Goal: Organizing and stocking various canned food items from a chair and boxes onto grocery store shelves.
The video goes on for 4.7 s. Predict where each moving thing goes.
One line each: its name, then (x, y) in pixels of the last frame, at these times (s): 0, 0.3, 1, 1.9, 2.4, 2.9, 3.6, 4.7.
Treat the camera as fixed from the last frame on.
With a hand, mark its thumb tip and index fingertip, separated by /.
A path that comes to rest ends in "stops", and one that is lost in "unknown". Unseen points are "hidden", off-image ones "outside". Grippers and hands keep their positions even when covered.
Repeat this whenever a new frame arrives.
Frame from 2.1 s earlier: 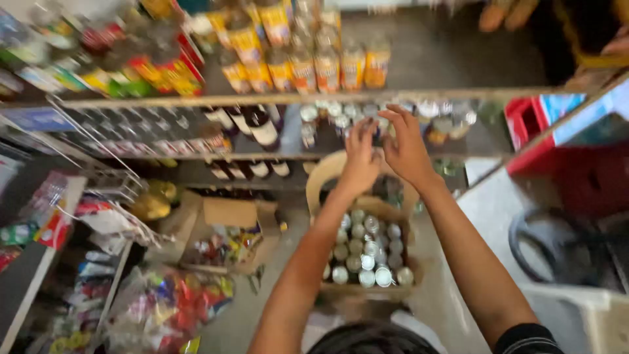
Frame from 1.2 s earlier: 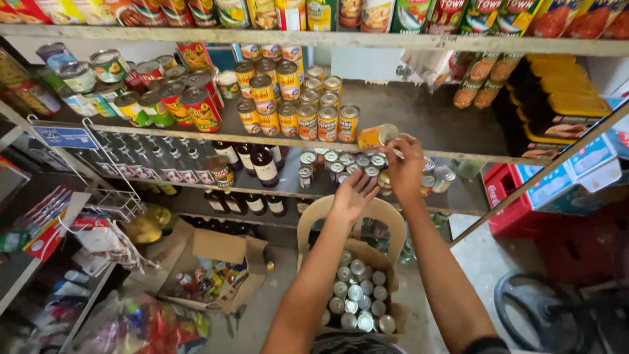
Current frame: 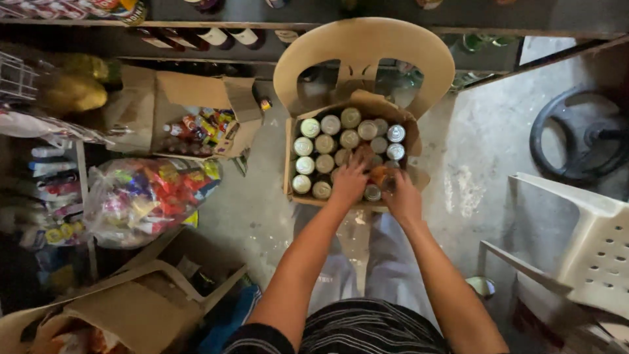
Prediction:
small yellow-orange labeled can: (382, 178) (373, 175) (353, 165) hidden hidden hidden hidden hidden
small yellow-orange labeled can: hidden hidden hidden outside outside (410, 135) (400, 131) hidden
left hand: (365, 178)/(367, 171) (353, 166)/(366, 155) (336, 183)/(341, 166) outside outside (382, 116)/(401, 115) (381, 162)/(376, 151) (388, 29)/outside
right hand: (383, 193)/(392, 170) (373, 192)/(381, 169) (362, 174)/(363, 158) outside outside (408, 152)/(435, 113) (399, 145)/(405, 122) (412, 7)/outside

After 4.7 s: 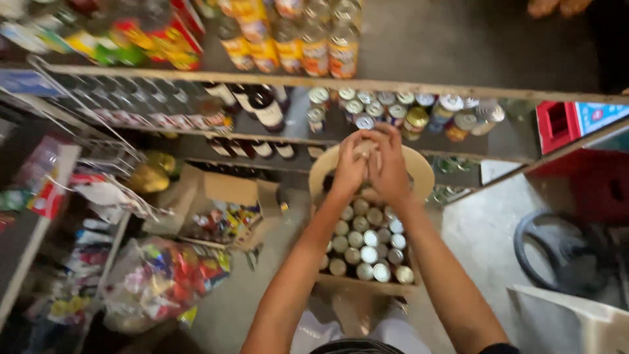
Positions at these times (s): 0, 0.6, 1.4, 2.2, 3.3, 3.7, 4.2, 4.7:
small yellow-orange labeled can: (343, 54) (345, 64) (387, 205) (391, 216) (417, 202) stops
small yellow-orange labeled can: (314, 53) (314, 53) (314, 53) (314, 53) (314, 53) (336, 57) (383, 157) (397, 225)
left hand: (363, 156)/(363, 133) (329, 100)/(335, 89) (376, 192)/(384, 192) (383, 227)/(385, 225) (337, 104)/(345, 95) (332, 96)/(334, 93) (367, 148)/(378, 140) (374, 226)/(380, 226)
right hand: (371, 154)/(367, 133) (353, 65)/(357, 57) (388, 217)/(396, 190) (394, 219)/(392, 208) (350, 77)/(342, 52) (345, 67)/(349, 63) (390, 170)/(408, 153) (399, 233)/(406, 211)

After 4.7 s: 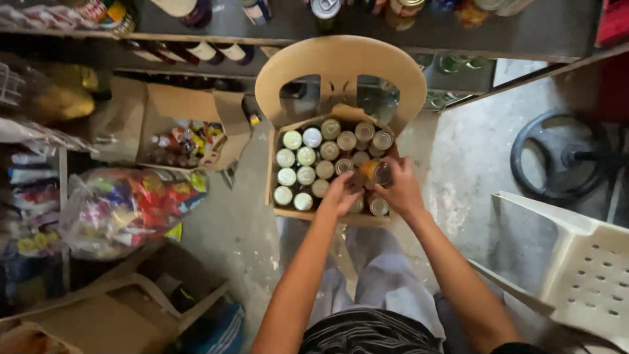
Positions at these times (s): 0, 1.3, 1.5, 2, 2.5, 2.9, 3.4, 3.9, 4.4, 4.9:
small yellow-orange labeled can: outside outside outside outside outside (400, 169) (393, 172) (395, 156) hidden hidden
left hand: (350, 172)/(358, 171) (375, 120)/(387, 117) (345, 21)/(365, 4) outside outside (380, 154)/(391, 156) (379, 175)/(381, 168) (373, 169)/(376, 165) (393, 152)/(402, 145) (336, 3)/outside
right hand: (376, 185)/(385, 158) (372, 136)/(371, 111) (363, 38)/outside outside (365, 25)/(393, 17) (406, 195)/(415, 159) (406, 178)/(401, 159) (404, 165)/(399, 150) (409, 164)/(409, 143) outside

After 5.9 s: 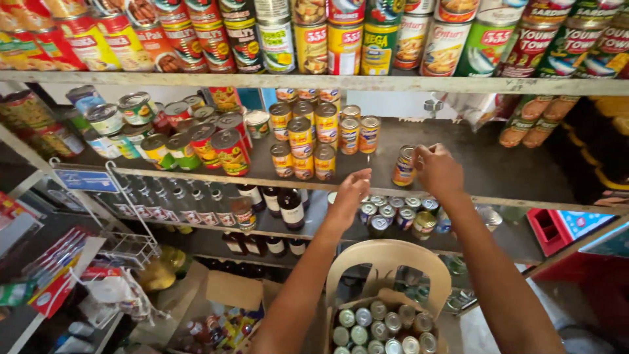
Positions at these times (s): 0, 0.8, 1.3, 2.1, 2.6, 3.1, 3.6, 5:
small yellow-orange labeled can: (405, 166) (512, 169) stops
small yellow-orange labeled can: (369, 135) (378, 138) (385, 141) (433, 160) (447, 157) (470, 152) stops
small yellow-orange labeled can: (349, 136) (360, 129) (371, 118) (419, 150) (433, 152) (448, 155) stops
small yellow-orange labeled can: (351, 113) (351, 113) (351, 113) (351, 113) (351, 113) (351, 113) (371, 118) (426, 290)
left hand: (367, 181)/(370, 173) (386, 177)/(362, 151) (392, 166)/(363, 139) (428, 168)/(399, 144) (433, 165)/(408, 144) (388, 157)/(377, 137) (396, 157)/(366, 130) (419, 310)/(416, 284)
right hand: (416, 163)/(417, 157) (351, 134)/(358, 108) (357, 134)/(364, 101) (415, 168)/(421, 129) (432, 172)/(439, 134) (382, 112)/(382, 100) (379, 114)/(376, 113) (428, 294)/(435, 276)

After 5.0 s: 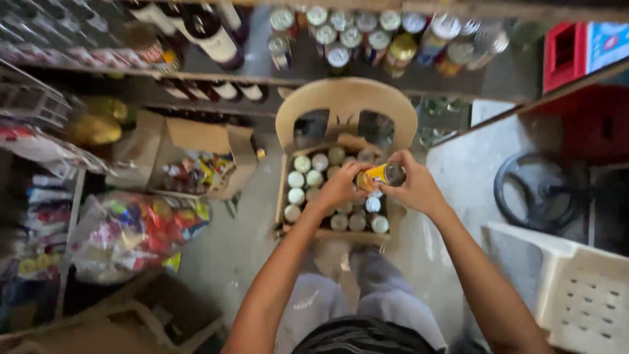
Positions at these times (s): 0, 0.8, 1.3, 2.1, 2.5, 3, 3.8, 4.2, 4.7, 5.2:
small yellow-orange labeled can: outside outside outside outside (432, 130) (394, 220) (385, 204) hidden hidden hidden
small yellow-orange labeled can: (379, 177) (356, 187) hidden hidden hidden hidden hidden hidden hidden hidden
left hand: (368, 195)/(371, 167) (346, 210)/(347, 191) (363, 176)/(356, 151) (371, 28)/(373, 15) (377, 97)/(393, 91) (367, 208)/(371, 202) (361, 228)/(359, 204) (416, 136)/(421, 100) (450, 2)/outside (400, 41)/(405, 33)
right hand: (378, 185)/(392, 162) (358, 193)/(361, 177) (379, 162)/(377, 147) outside (426, 139)/(438, 127) (389, 229)/(395, 207) (385, 218)/(383, 196) (427, 135)/(433, 109) outside (490, 33)/(511, 28)

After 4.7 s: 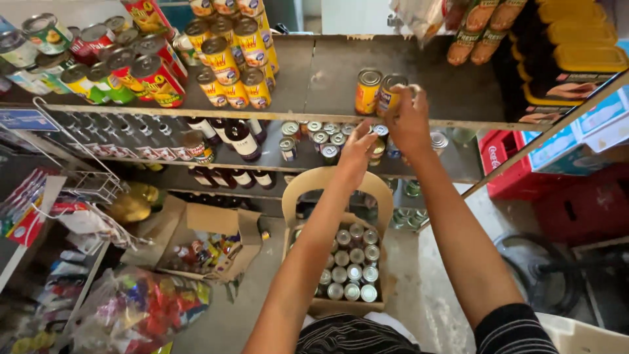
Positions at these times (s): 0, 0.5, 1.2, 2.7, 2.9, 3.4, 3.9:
small yellow-orange labeled can: (391, 96) (376, 140) (332, 254) (387, 233) (369, 224) (359, 217) (368, 220)
left hand: (373, 135)/(370, 119) (352, 151)/(357, 146) (322, 255)/(326, 250) (367, 253)/(368, 237) (364, 255)/(365, 239) (358, 247)/(359, 241) (355, 242)/(357, 239)
right hand: (388, 110)/(395, 87) (390, 153)/(399, 151) (336, 262)/(344, 247) (395, 246)/(405, 240) (378, 234)/(384, 226) (371, 227)/(375, 216) (381, 228)/(385, 221)

